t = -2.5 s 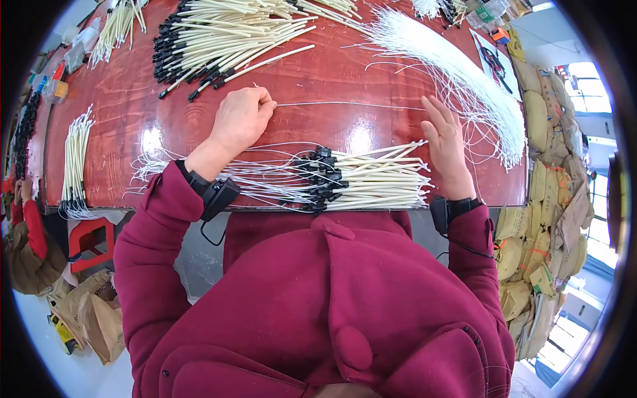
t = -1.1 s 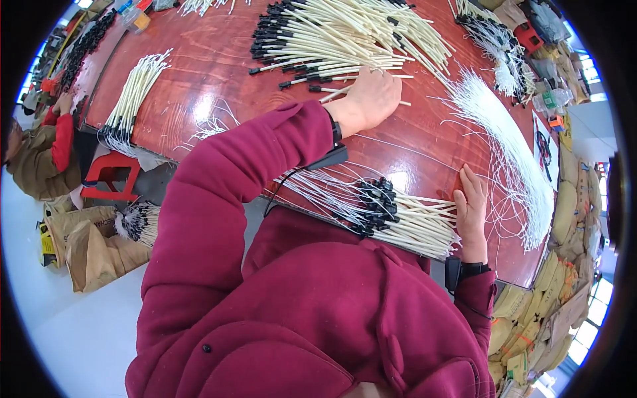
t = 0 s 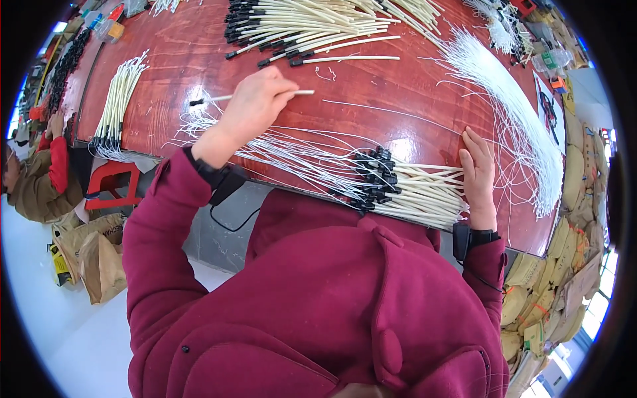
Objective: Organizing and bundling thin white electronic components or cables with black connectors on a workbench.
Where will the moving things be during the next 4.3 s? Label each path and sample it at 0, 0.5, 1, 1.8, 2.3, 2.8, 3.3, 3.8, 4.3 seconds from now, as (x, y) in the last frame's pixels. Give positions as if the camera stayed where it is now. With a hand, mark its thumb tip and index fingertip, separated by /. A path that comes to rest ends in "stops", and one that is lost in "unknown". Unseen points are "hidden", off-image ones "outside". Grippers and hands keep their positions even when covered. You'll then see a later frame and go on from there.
thin white wire: (413, 115) (410, 115) (407, 113) (437, 122) (381, 122) (309, 128) hidden hidden hidden
cream tube with black connector: (251, 95) (259, 101) (268, 95) (379, 102) (387, 116) (414, 164) (420, 153) hidden hidden
thin white wire: hidden hidden hidden hidden hidden hidden hidden (468, 83) (449, 130)
left hand: (293, 91)/(297, 86) (298, 103)/(303, 96) (308, 99)/(312, 96) (323, 83)/(316, 73) (342, 98)/(345, 82) (203, 99)/(203, 92) (430, 133)/(417, 122) (437, 90)/(430, 80) (378, 112)/(378, 106)
right hand: (464, 149)/(466, 132) (459, 149)/(464, 133) (462, 150)/(464, 133) (431, 131)/(439, 101) (418, 136)/(421, 132) (441, 199)/(443, 184) (465, 170)/(474, 147) (452, 149)/(457, 127) (463, 150)/(473, 128)

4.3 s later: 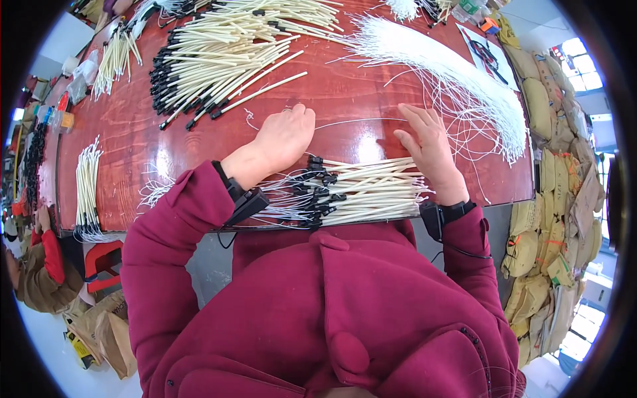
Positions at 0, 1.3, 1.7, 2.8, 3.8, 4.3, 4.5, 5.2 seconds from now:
thin white wire: (378, 119) (369, 122) (363, 121) (363, 119) (360, 117) stops
cream tube with black connector: (259, 93) (261, 94) (220, 147) (233, 156) (237, 152) (236, 154) (237, 155) (238, 145)
left hand: (305, 131)/(303, 125) (280, 86)/(279, 80) (242, 139)/(245, 132) (250, 148)/(253, 143) (254, 145)/(253, 142) (249, 147)/(251, 143) (251, 148)/(252, 145) (256, 136)/(258, 130)

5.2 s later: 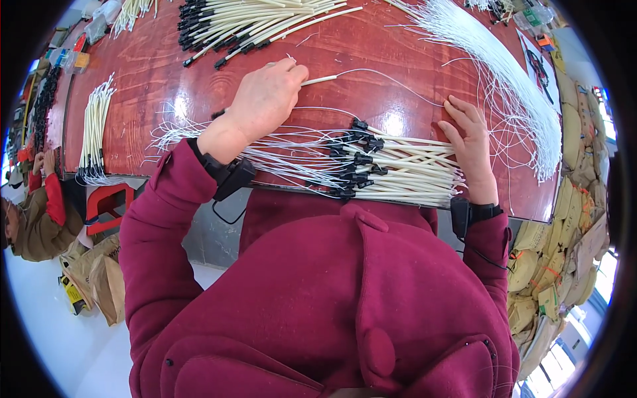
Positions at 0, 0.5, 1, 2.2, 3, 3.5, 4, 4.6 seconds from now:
thin white wire: (408, 88) (412, 87) (413, 105) (435, 105) (269, 110) hidden hidden hidden
cream tube with black connector: (274, 92) (289, 76) (286, 79) (369, 84) (404, 130) stops
thin white wire: hidden hidden hidden hidden hidden (449, 48) (409, 86) (411, 91)
left hand: (296, 86)/(299, 79) (328, 73)/(349, 62) (335, 82)/(354, 75) (316, 67)/(309, 60) (184, 109)/(179, 98) (444, 70)/(436, 64) (318, 83)/(320, 78) (319, 62)/(315, 52)
right hand: (446, 123)/(447, 103) (446, 126)/(443, 105) (445, 127)/(442, 106) (432, 111)/(432, 85) (450, 148)/(452, 142) (460, 122)/(464, 109) (436, 110)/(442, 80) (432, 123)/(436, 90)

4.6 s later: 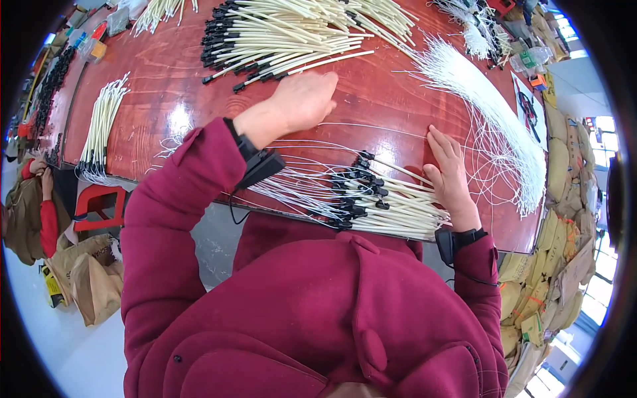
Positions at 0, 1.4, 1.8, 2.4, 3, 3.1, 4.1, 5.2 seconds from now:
thin white wire: (408, 133) (401, 129) (398, 128) (408, 132) (421, 133) (422, 133) hidden (423, 139)
cream tube with black connector: (320, 63) (255, 133) (256, 131) (343, 113) (369, 115) (369, 114) (365, 114) (372, 117)
left hand: (328, 99)/(325, 89) (289, 128)/(293, 124) (290, 126)/(295, 121) (378, 128)/(381, 124) (332, 107)/(331, 93) (342, 112)/(342, 99) (376, 115)/(378, 112) (379, 118)/(380, 114)
right hand: (424, 164)/(431, 133) (415, 156)/(429, 133) (413, 156)/(429, 134) (401, 164)/(416, 127) (422, 146)/(429, 114) (421, 147)/(427, 116) (423, 156)/(418, 133) (422, 151)/(428, 145)

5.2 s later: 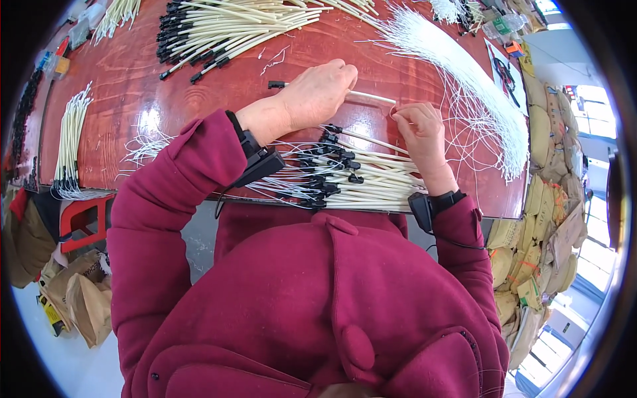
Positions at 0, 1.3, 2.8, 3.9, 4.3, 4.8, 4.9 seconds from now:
cream tube with black connector: (336, 90) (331, 92) (337, 99) (347, 108) (303, 73) (352, 101) (350, 104)
left hand: (344, 90)/(345, 85) (343, 92)/(339, 88) (350, 102)/(347, 98) (283, 82)/(283, 80) (221, 57)/(218, 58) (276, 78)/(276, 72) (282, 78)/(284, 73)
right hand: (394, 120)/(400, 113) (401, 123)/(398, 117) (396, 127)/(395, 123) (397, 125)/(396, 124) (402, 124)/(404, 113) (410, 122)/(417, 109) (390, 127)/(395, 116)

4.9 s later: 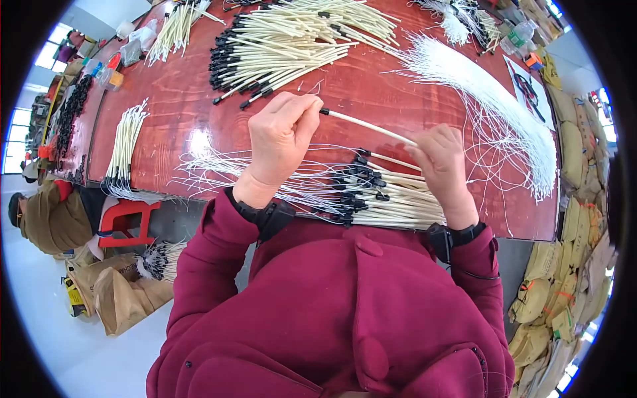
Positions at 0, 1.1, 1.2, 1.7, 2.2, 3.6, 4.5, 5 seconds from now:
cream tube with black connector: (378, 128) (409, 165) stops
thin white wire: hidden hidden hidden (468, 135) (450, 117) (420, 139) (415, 133) (409, 131)
cream tube with black connector: hidden hidden hidden hidden hidden (300, 75) (286, 112) (273, 139)
left hand: (316, 105)/(317, 100) (155, 134)/(149, 132) (179, 111)/(176, 107) (450, 144)/(452, 141) (440, 146)/(443, 142) (322, 105)/(314, 100) (299, 111)/(302, 107) (285, 139)/(287, 133)
right hand: (414, 147)/(417, 136) (449, 195)/(453, 173) (457, 181)/(465, 158) (449, 177)/(462, 157) (452, 180)/(461, 158) (453, 163)/(460, 137) (456, 157)/(462, 137) (453, 154)/(461, 136)

